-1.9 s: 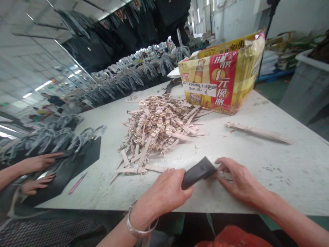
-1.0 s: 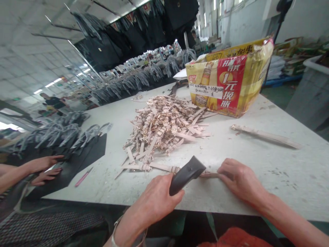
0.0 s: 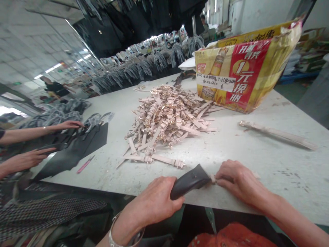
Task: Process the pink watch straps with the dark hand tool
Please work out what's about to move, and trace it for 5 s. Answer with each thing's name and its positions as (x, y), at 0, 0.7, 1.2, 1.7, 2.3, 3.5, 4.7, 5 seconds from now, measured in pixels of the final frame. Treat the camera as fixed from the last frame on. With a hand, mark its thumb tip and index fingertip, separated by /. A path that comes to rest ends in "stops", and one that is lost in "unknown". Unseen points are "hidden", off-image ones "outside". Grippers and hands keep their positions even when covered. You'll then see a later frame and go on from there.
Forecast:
dark hand tool: (190, 182) (191, 183) (190, 179) (197, 183) (207, 188) (200, 165) (155, 181) (148, 186)
pink watch strap: (218, 180) (225, 176) (225, 177) (225, 179) (233, 179) (228, 176) (255, 135) (267, 136)
right hand: (217, 179)/(217, 184) (216, 170)/(218, 175) (219, 171)/(216, 173) (225, 172)/(217, 171) (231, 176)/(222, 169) (232, 173)/(222, 163) (249, 133)/(250, 130) (189, 160)/(175, 162)

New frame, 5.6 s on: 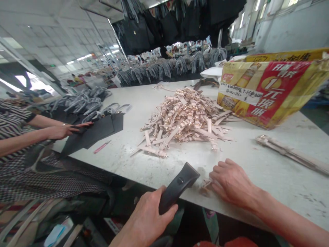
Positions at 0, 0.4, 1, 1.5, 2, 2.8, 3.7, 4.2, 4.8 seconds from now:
dark hand tool: (178, 187) (184, 192) (196, 195) (199, 188) (200, 186) (201, 189) (200, 178) (218, 189) (224, 183)
pink watch strap: (212, 183) (221, 184) (231, 192) (233, 193) (233, 191) (230, 188) (228, 188) (232, 190) (237, 189)
left hand: (173, 203)/(170, 203) (178, 210)/(174, 210) (188, 213)/(182, 207) (189, 202)/(185, 200) (191, 200)/(186, 199) (190, 203)/(185, 200) (194, 193)/(188, 191) (204, 201)/(202, 195) (214, 189)/(207, 186)
right hand: (214, 181)/(216, 184) (221, 182)/(216, 183) (223, 190)/(219, 190) (228, 191)/(226, 193) (239, 194)/(228, 189) (228, 184)/(228, 188) (231, 183)/(230, 188) (233, 179)/(232, 185) (241, 190)/(235, 185)

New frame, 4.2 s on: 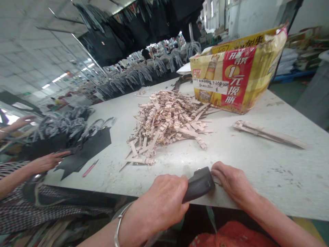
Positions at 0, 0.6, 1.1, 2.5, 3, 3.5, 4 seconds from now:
dark hand tool: (198, 185) (202, 178) (204, 175) (189, 163) (186, 166) (177, 174) (195, 187)
pink watch strap: (218, 180) (223, 177) (225, 176) (223, 176) (221, 177) (216, 181) (223, 182)
left hand: (184, 200)/(183, 195) (191, 187)/(187, 185) (192, 185)/(188, 181) (180, 176)/(176, 175) (179, 180)/(175, 178) (169, 191)/(165, 192) (183, 202)/(179, 199)
right hand: (214, 171)/(214, 176) (222, 179)/(216, 175) (225, 178)/(219, 172) (224, 179)/(220, 176) (220, 178)/(217, 173) (219, 179)/(218, 183) (221, 180)/(218, 186)

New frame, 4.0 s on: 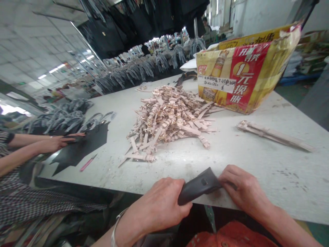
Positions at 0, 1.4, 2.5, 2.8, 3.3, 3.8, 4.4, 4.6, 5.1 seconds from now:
dark hand tool: (198, 187) (171, 193) (167, 195) (174, 195) (182, 179) (184, 176) (181, 182) (181, 185) (183, 181)
pink watch strap: (227, 183) (265, 136) stops
pink watch strap: (195, 132) (200, 142) (203, 176) (207, 177) (214, 178) stops
left hand: (186, 202)/(182, 198) (163, 212)/(162, 209) (160, 216)/(160, 212) (166, 217)/(164, 212) (175, 196)/(172, 196) (175, 193)/(172, 193) (172, 199)/(169, 199) (171, 201)/(168, 200) (172, 197)/(169, 194)
right hand: (224, 180)/(221, 186) (203, 149)/(205, 153) (202, 175)/(195, 174) (205, 178)/(199, 172) (206, 178)/(206, 178) (210, 180)/(206, 174) (205, 173)/(208, 178) (205, 173)/(207, 177) (210, 173)/(207, 173)

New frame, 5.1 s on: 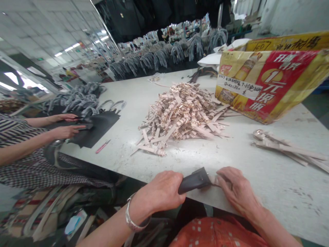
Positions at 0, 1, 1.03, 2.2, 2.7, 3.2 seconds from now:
dark hand tool: (194, 181) (195, 181) (195, 181) (197, 178) (196, 175) (205, 187)
left hand: (183, 194)/(180, 190) (184, 192)/(180, 191) (184, 192)/(180, 191) (186, 189)/(183, 185) (186, 188)/(184, 186) (192, 199)/(192, 190)
right hand: (219, 178)/(216, 176) (215, 173)/(210, 172) (215, 174)/(211, 170) (222, 185)/(218, 183) (226, 187)/(218, 184) (229, 181)/(219, 169)

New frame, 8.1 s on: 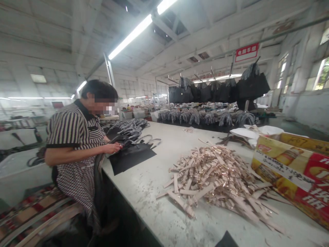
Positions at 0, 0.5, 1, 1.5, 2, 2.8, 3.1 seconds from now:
pink watch strap: hidden hidden hidden hidden (247, 206) outside outside

